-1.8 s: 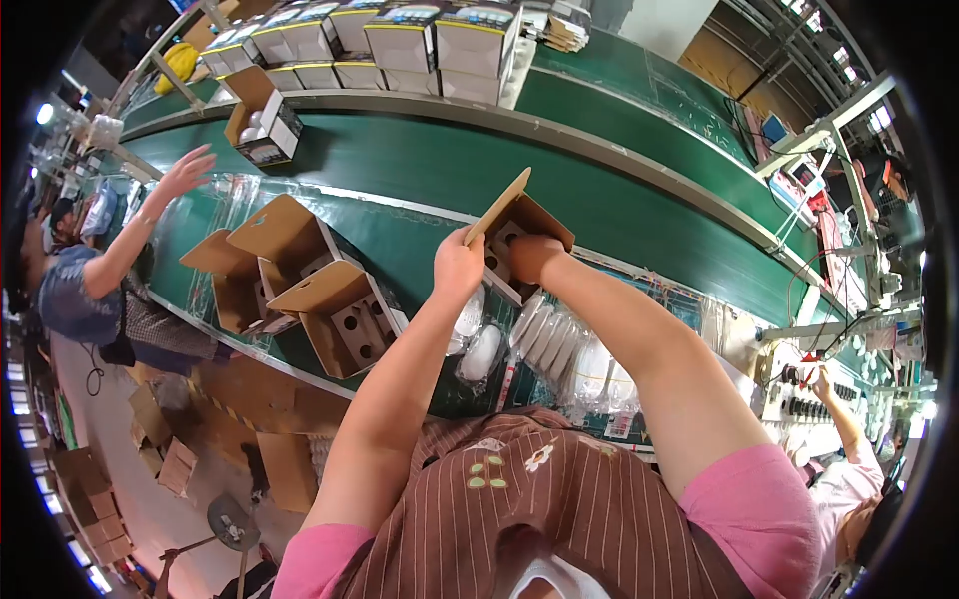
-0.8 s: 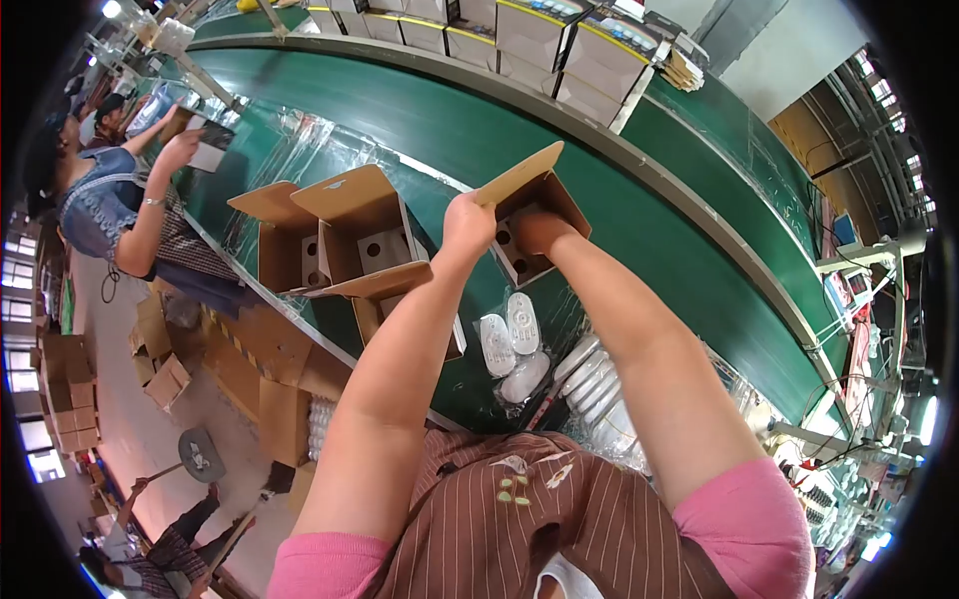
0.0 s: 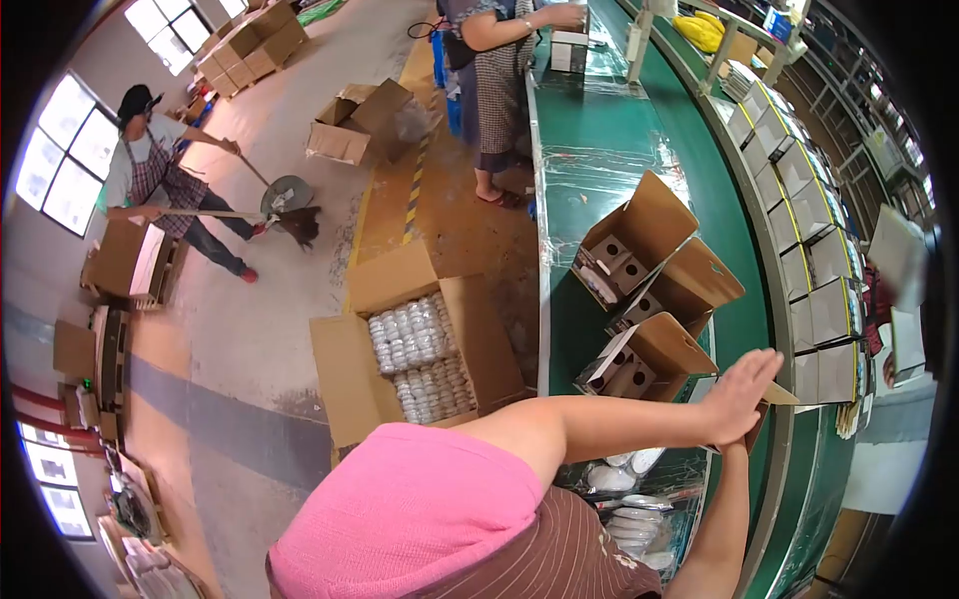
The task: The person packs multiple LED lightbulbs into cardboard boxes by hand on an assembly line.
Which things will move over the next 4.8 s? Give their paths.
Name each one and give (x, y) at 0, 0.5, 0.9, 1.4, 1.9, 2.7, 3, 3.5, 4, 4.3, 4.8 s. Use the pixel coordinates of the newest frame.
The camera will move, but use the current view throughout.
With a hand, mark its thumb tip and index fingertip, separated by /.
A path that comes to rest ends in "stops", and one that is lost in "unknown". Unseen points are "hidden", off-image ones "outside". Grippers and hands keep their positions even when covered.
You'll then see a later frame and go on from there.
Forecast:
open cardboard bulb box: (746, 407) (727, 413) (727, 413) (727, 413) (727, 413) (727, 413) (727, 413) (727, 413) (727, 413) (727, 413) (707, 366)
left hand: (756, 409)/(777, 356) (546, 457)/(566, 441) unknown
right hand: (710, 407)/(716, 397) (673, 556)/(679, 544) (653, 592)/(660, 582) outside outside outside (580, 583)/(586, 574) outside outside (736, 480)/(752, 472) (709, 387)/(710, 390)

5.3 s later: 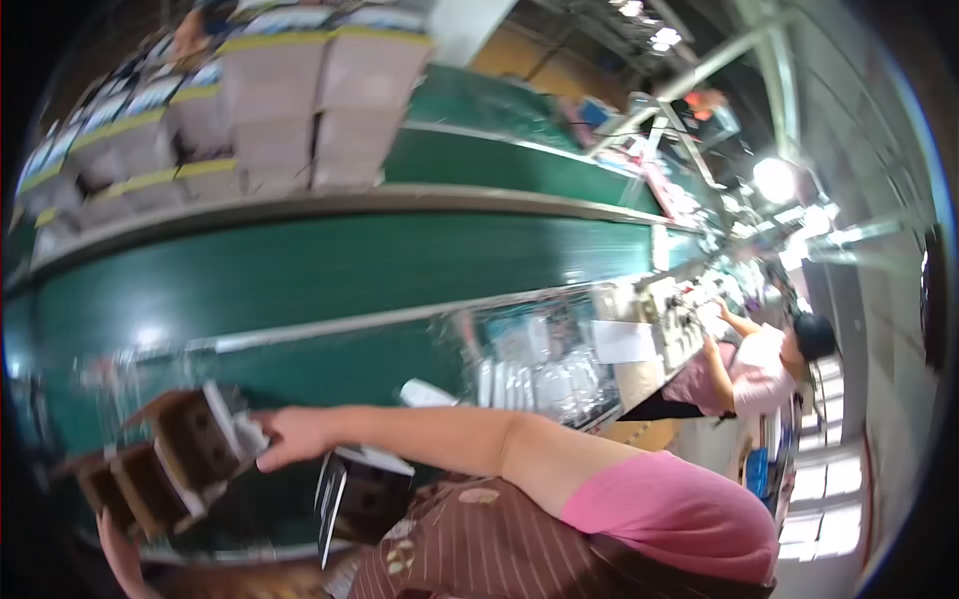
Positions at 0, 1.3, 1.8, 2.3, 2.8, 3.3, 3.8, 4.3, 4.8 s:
open cardboard bulb box: (150, 484) hidden hidden (135, 471) stops
open cardboard bulb box: (270, 69) (270, 69) (284, 66) (306, 352) (342, 434) (367, 404) (368, 413) (368, 413) (397, 437)
open cardboard bulb box: (372, 56) (372, 56) (416, 57) (386, 310) (424, 385) (444, 345) (451, 356) (455, 348) (458, 371)
white remote in plastic wrap: (429, 395) (429, 395) (429, 395) (429, 395) (429, 395) (505, 356) (475, 362) (451, 366) (432, 369)
left hand: (102, 507)/(104, 495) (136, 41)/(140, 59) (233, 58)/(213, 68) (322, 421)/(295, 410) (414, 426)/(371, 410) (427, 397)/(401, 390) (429, 381)/(396, 366) (447, 360)/(422, 351) (360, 441)/(338, 430)
right hand: (270, 466)/(264, 435) (436, 19)/(436, 37) (449, 59)/(454, 60) (439, 355)/(432, 334) (451, 411)/(443, 392) (524, 375)/(530, 362) (452, 375)/(447, 371) (421, 378)/(419, 353) (451, 455)/(444, 429)

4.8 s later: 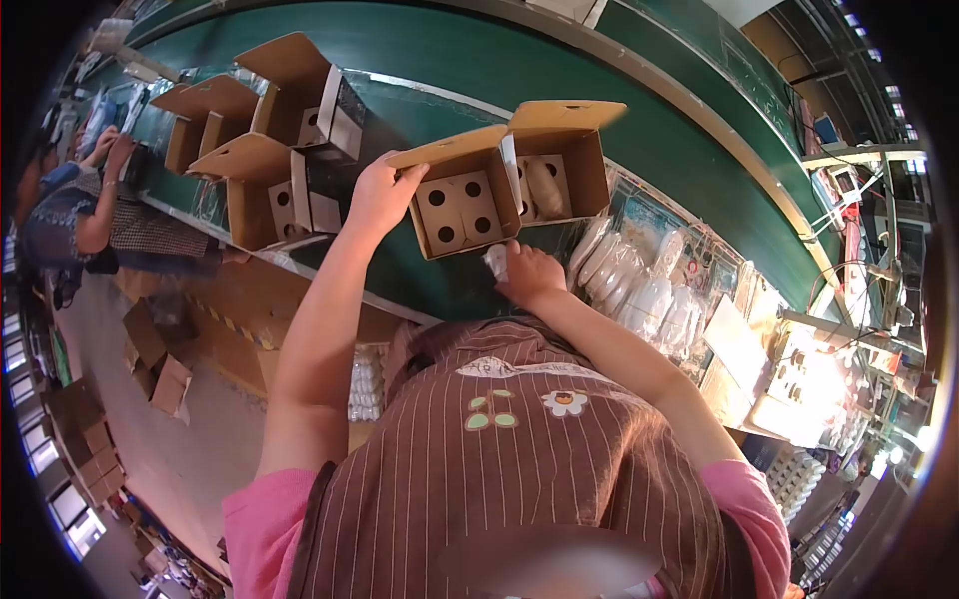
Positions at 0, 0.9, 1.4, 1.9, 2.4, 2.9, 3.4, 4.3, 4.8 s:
open cardboard bulb box: (462, 198) (418, 251) (431, 172) (462, 209) (473, 212) (386, 172) (367, 169) (312, 164) (316, 159)
open cardboard bulb box: (560, 169) (560, 169) (560, 169) (560, 169) (560, 169) (560, 169) (484, 146) (406, 131) (406, 131)
white remote in plastic wrap: (498, 262) (483, 252) (424, 195) (455, 207) (425, 197) (385, 185) (367, 177) hidden hidden
left hand: (425, 175)/(416, 160) (432, 279)/(394, 219) (405, 192)/(408, 180) (406, 199)/(409, 191) (407, 205)/(412, 190) (338, 147)/(307, 115) (397, 232)/(386, 201) (343, 208)/(346, 176) (368, 163)/(357, 115)
right hand: (504, 280)/(517, 252) (491, 305)/(518, 285) (429, 225)/(459, 204) (461, 222)/(473, 212) (462, 251)/(464, 225) (480, 181)/(481, 159) (505, 166)/(509, 169) outside unknown

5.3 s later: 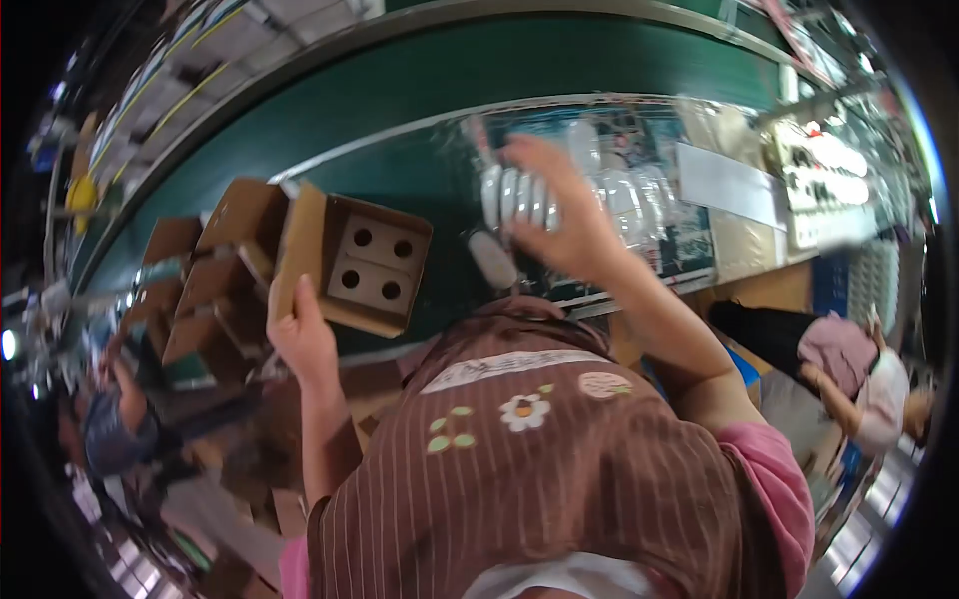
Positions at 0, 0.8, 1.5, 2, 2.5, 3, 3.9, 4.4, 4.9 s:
open cardboard bulb box: (360, 264) (396, 284) (417, 266) (425, 265) (430, 264) (403, 271) (312, 314) stops
white remote in plastic wrap: (491, 259) (412, 257) hidden hidden hidden hidden hidden hidden hidden
left hand: (302, 281)/(297, 263) (349, 306)/(341, 285) (356, 295)/(350, 266) (356, 294)/(352, 262) (356, 286)/(352, 261) (352, 290)/(349, 276) (140, 163)/(138, 151) (189, 46)/(202, 62) outside
right hand: (515, 219)/(511, 153) (428, 294)/(435, 257) (398, 275)/(395, 263) (421, 270)/(409, 262) (425, 275)/(416, 255) (429, 292)/(417, 280) (538, 227)/(530, 213) outside outside

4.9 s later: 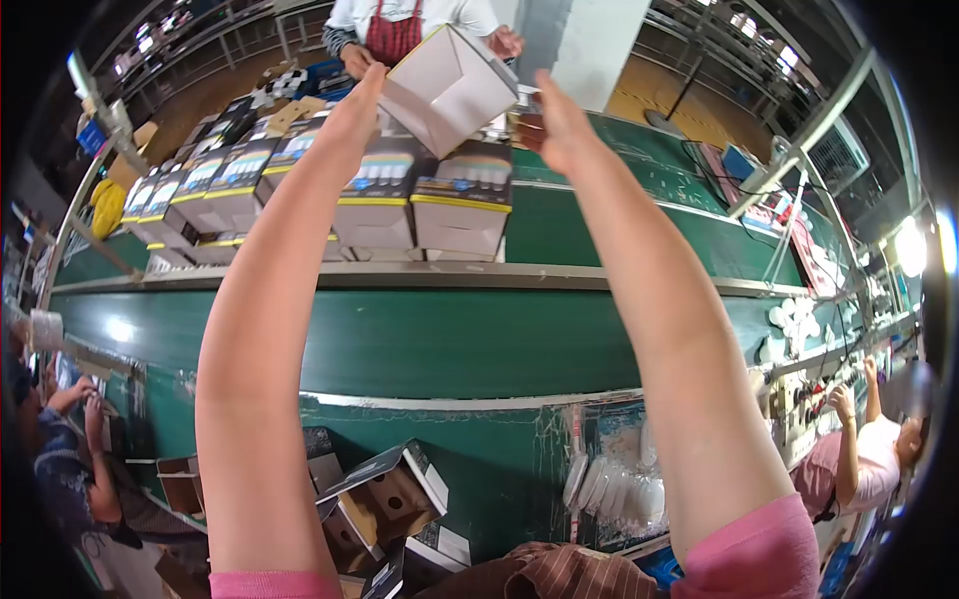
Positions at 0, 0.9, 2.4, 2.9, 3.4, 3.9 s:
open cardboard bulb box: (447, 90) (566, 463) (544, 571) (526, 540) (536, 472) (526, 490)
white remote in plastic wrap: hidden (609, 515) (626, 591) (572, 558) hidden hidden
left hand: (374, 68)/(378, 83) (572, 535)/(542, 495) (627, 583)/(617, 576) (535, 558)/(456, 538) (511, 515)/(505, 501) (500, 507)/(496, 496)
right hand: (539, 75)/(523, 96) (575, 449)/(556, 427) (636, 566)/(615, 556) (578, 549)/(592, 516) (540, 490)/(528, 473) (566, 512)/(562, 494)

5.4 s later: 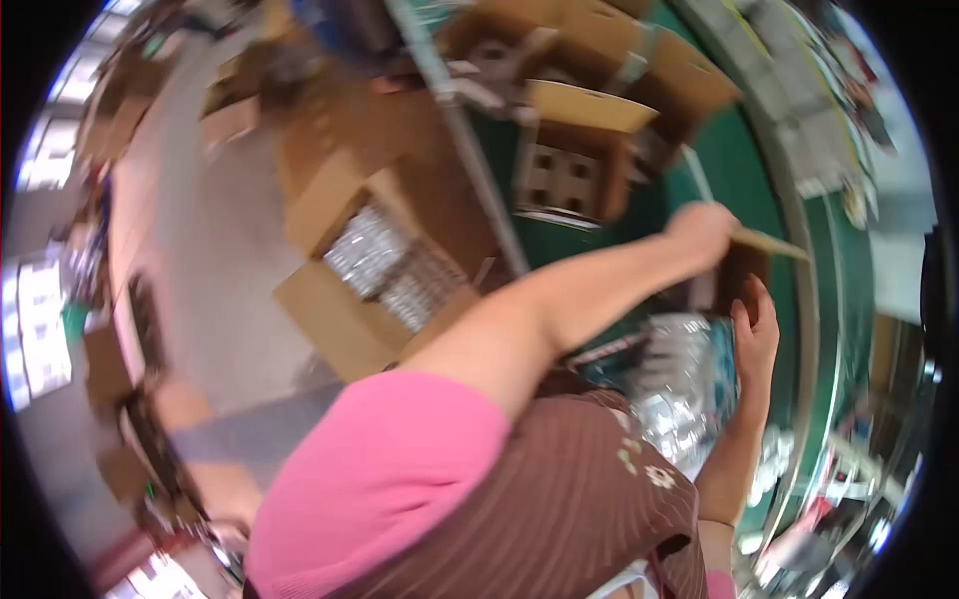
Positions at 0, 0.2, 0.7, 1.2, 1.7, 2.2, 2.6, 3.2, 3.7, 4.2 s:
open cardboard bulb box: (737, 270) (728, 267) (722, 266) (733, 274) (729, 269) (709, 271) (706, 266) (703, 259) (729, 277) (721, 260)
white remote in plastic wrap: hidden hidden (727, 281) hidden hidden hidden hidden hidden (715, 296) (703, 276)
white LED bulb: hidden hidden (783, 405) (739, 267) hidden hidden hidden hidden (738, 267) (730, 255)
left hand: (717, 239)/(719, 234) (732, 230)/(728, 223) (725, 227)/(723, 219) (728, 232)/(730, 227) (726, 241)/(728, 237) (638, 295)/(646, 256) (372, 363)/(364, 342) (362, 365)/(352, 346) (485, 300)/(502, 273) (703, 223)/(692, 194)
right hand: (741, 302)/(752, 276) (792, 412)/(796, 406) (776, 406)/(786, 401) (721, 272)/(740, 259) (721, 264)/(720, 253) (708, 230)/(706, 210) (608, 194)/(608, 174) (720, 250)/(731, 232) (756, 438)/(761, 431) (746, 392)/(772, 385)

